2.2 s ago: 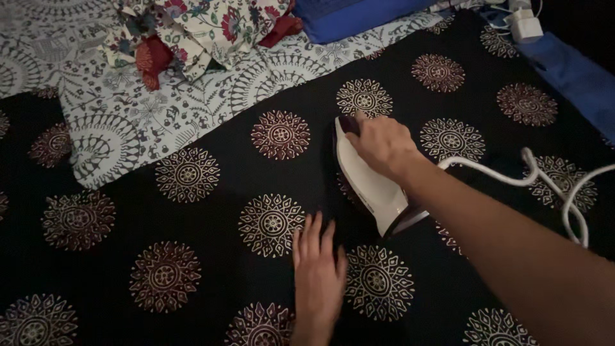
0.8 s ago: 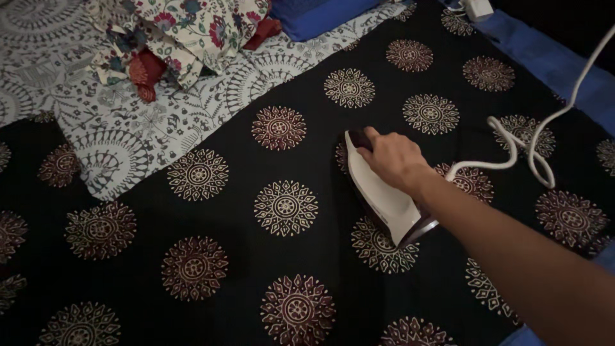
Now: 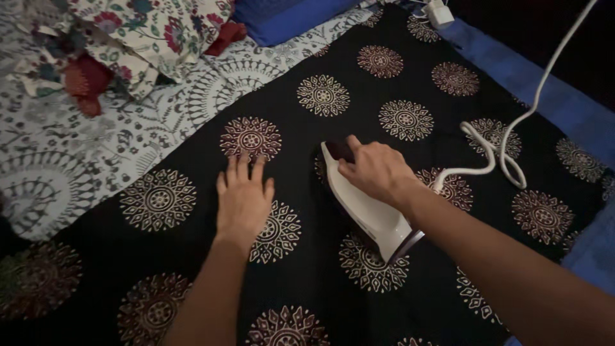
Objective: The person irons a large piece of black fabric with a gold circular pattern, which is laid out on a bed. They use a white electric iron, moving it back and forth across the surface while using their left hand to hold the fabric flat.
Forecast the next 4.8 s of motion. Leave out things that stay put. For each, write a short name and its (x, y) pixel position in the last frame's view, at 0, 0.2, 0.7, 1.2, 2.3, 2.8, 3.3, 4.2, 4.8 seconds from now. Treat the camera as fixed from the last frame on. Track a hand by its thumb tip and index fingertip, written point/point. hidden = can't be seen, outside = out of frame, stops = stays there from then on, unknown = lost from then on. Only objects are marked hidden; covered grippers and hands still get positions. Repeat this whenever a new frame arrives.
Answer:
white and purple electric iron: (367, 204) (363, 194) (351, 176) (357, 205) (450, 218) (492, 173) (495, 141) (538, 22) (557, 8)
left hand: (271, 179)/(260, 155) (271, 182)/(261, 156) (272, 189)/(261, 162) (264, 199)/(249, 171) (257, 232)/(239, 202) (385, 186)/(371, 155) (421, 152)/(406, 127) (469, 110)/(455, 88) outside/(596, 11)
right hand: (341, 161)/(354, 145) (339, 153)/(353, 132) (327, 134)/(343, 128) (326, 168)/(341, 151) (430, 172)/(447, 164) (477, 129)/(498, 128) (483, 96)/(505, 99) (555, 21)/(575, 12) (570, 24)/(596, 12)

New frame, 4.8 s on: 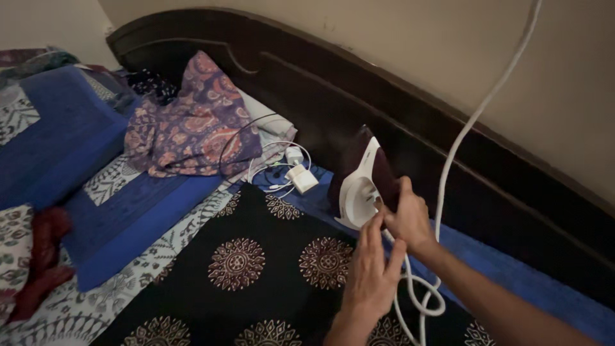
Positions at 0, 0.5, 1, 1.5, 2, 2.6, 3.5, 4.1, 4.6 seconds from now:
black garment with gold circular pattern: (255, 293) (255, 293) (255, 293) (255, 293) (255, 293) (255, 293) (255, 293) (255, 293) outside
left hand: (403, 237)/(377, 212) (416, 233)/(406, 203) (403, 229)/(380, 217) (394, 231)/(373, 220) (329, 278)/(324, 265) outside outside unknown
right hand: (376, 203)/(396, 186) (384, 202)/(403, 189) (381, 196)/(400, 180) (370, 196)/(409, 176) (369, 241)/(416, 202) (300, 328)/(298, 316) outside unknown

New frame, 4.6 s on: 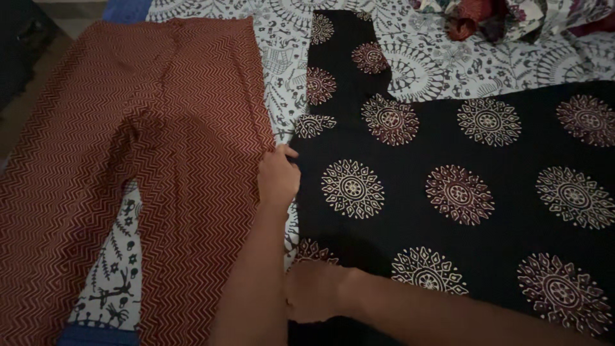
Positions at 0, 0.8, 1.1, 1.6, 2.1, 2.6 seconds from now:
black garment with gold circular pattern: (485, 211) (495, 204) (495, 208) (498, 209) (527, 193) (573, 202)
left hand: (292, 165)/(291, 155) (311, 137)/(323, 138) (335, 130)/(343, 125) (335, 112)/(342, 113) (348, 80)/(350, 79) outside
right hand: (282, 308)/(282, 305) (340, 311)/(363, 276) (311, 304)/(304, 289) (300, 320)/(275, 319) (399, 343)/(419, 326) outside

